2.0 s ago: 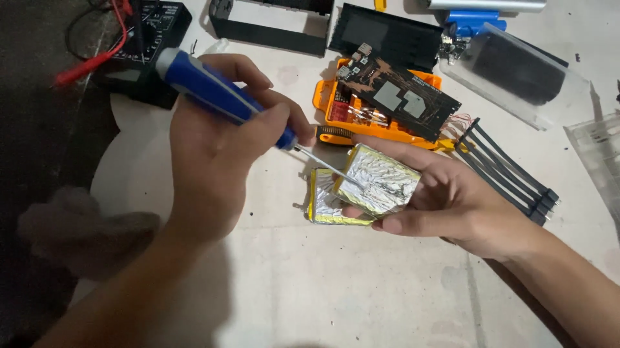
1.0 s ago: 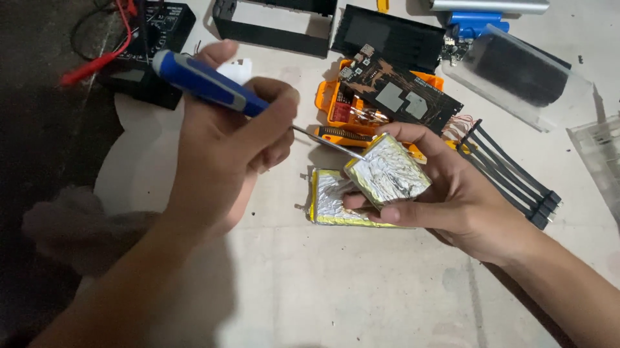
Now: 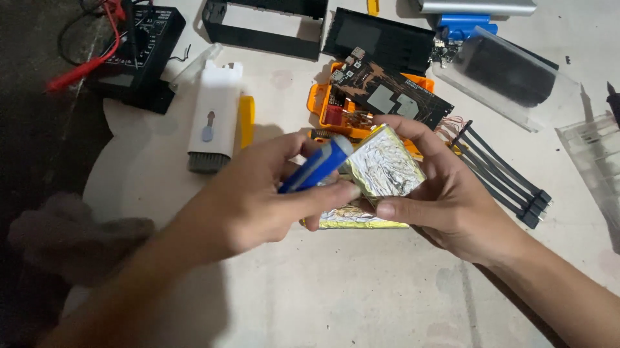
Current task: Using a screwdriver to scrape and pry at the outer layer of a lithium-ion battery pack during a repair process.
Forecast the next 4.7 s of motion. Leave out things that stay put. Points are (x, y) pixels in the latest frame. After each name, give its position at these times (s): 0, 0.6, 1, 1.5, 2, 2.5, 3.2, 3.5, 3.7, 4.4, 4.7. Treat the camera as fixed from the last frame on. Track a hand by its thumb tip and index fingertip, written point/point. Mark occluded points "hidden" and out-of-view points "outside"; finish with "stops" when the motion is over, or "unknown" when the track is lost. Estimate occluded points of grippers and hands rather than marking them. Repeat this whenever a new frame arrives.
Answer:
blue and gray screwdriver: (305, 176) (302, 170) (299, 163) (301, 167) (313, 187) (314, 184) (237, 139) (246, 126) (252, 148) (253, 157) (256, 159)
small foil-wrapped battery cell: (385, 163) (383, 164) (383, 164) (382, 167) (384, 166) (383, 166) (376, 175) (373, 184) stops
left hand: (347, 193)/(330, 194) (346, 186)/(332, 206) (347, 177)/(349, 181) (346, 185)/(339, 178) (354, 200)/(332, 169) (347, 201)/(329, 177) (186, 75)/(253, 128) (262, 105)/(287, 137) (298, 140)/(303, 150) (316, 148)/(316, 156) (319, 144)/(316, 157)
right hand: (380, 214)/(372, 125) (377, 214)/(372, 130) (377, 213)/(371, 132) (376, 216)/(371, 131) (377, 216)/(369, 131) (376, 215)/(366, 135) (373, 221)/(356, 133) (373, 229)/(352, 145) (376, 230)/(355, 145) (376, 229)/(349, 151) (374, 226)/(344, 152)

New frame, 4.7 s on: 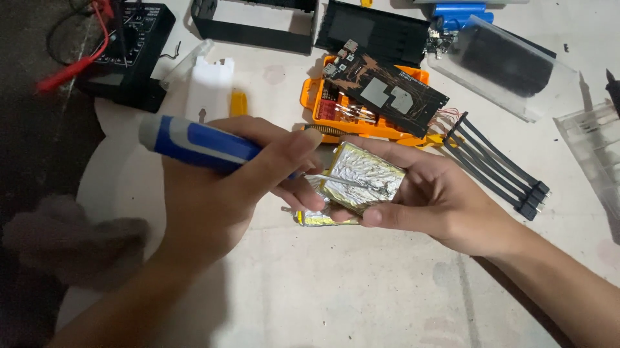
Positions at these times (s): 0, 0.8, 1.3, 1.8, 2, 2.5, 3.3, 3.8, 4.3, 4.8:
blue and gray screwdriver: (244, 155) (255, 148) (258, 150) (261, 148) (265, 148) (266, 151) (247, 139) (242, 147) (257, 150) (262, 147)
left hand: (308, 138)/(306, 152) (311, 127)/(309, 150) (312, 128)/(310, 154) (313, 124)/(312, 154) (315, 126)/(315, 156) (321, 131)/(319, 157) (280, 99)/(298, 147) (301, 118)/(304, 149) (317, 127)/(313, 156) (314, 124)/(315, 156)

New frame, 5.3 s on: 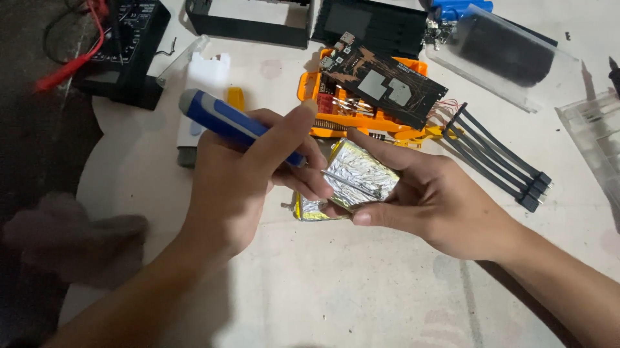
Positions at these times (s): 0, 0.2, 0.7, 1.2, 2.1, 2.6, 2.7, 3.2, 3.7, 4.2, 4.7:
blue and gray screwdriver: (262, 138) (259, 137) (248, 147) (261, 143) (263, 139) (259, 143) (260, 142) (271, 141) (259, 147) (265, 138) (247, 149)
left hand: (309, 111)/(313, 152) (301, 106)/(311, 152) (304, 117)/(308, 148) (307, 113)/(314, 151) (285, 102)/(300, 142) (310, 114)/(312, 157) (310, 115)/(312, 155) (305, 111)/(314, 154) (307, 119)/(310, 147) (302, 107)/(310, 154) (300, 114)/(304, 149)

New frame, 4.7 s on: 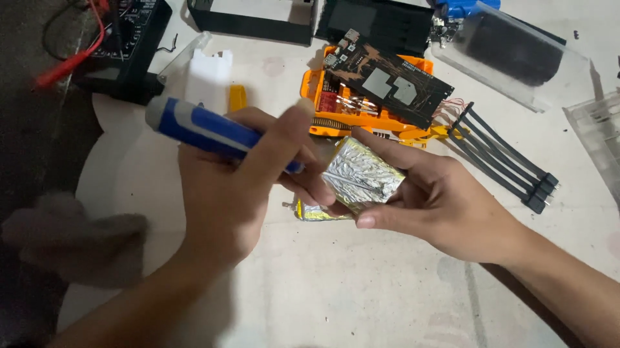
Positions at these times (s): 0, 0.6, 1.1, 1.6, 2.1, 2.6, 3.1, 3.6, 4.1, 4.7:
blue and gray screwdriver: (249, 147) (258, 145) (263, 136) (280, 141) (230, 125) (222, 124) (218, 121) (232, 123) (225, 121) (224, 120)
small foil-wrapped battery cell: (362, 176) (360, 173) (359, 173) (361, 173) (359, 174) (362, 180) (359, 186) stops
left hand: (304, 111)/(308, 147) (311, 116)/(312, 148) (310, 106)/(315, 148) (291, 100)/(295, 139) (228, 71)/(250, 119) (218, 67)/(243, 113) (215, 64)/(243, 115) (231, 72)/(254, 116) (223, 67)/(246, 114) (222, 66)/(243, 115)
right hand: (360, 224)/(350, 132) (361, 231)/(354, 126) (359, 230)/(351, 127) (358, 228)/(344, 126) (364, 229)/(334, 138) (393, 170)/(349, 143) (413, 184)/(347, 149) (414, 187)/(345, 155) (416, 196)/(346, 153) (416, 189)/(350, 152)

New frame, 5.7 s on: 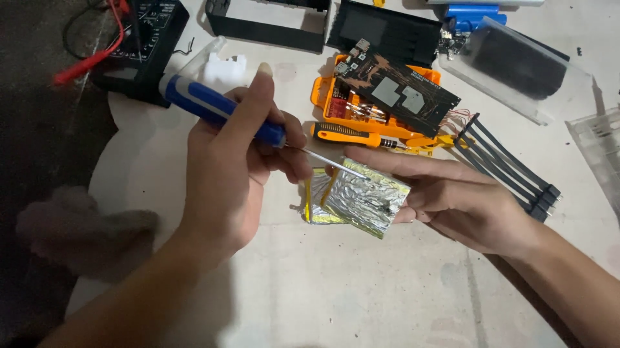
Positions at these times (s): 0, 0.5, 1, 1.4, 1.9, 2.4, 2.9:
blue and gray screwdriver: (257, 128) (258, 125) (257, 126) (253, 129) (256, 131) (245, 133) (247, 128)
small foil-wrapped battery cell: (365, 197) (361, 194) (357, 192) stops
left hand: (264, 79)/(276, 125) (263, 79)/(280, 122) (253, 75)/(279, 122) (267, 82)/(292, 130) (266, 82)/(291, 132) (254, 80)/(281, 130) (248, 74)/(274, 126)
right hand: (420, 207)/(350, 159) (414, 202)/(352, 156) (402, 186)/(352, 154) (394, 188)/(349, 157) stops

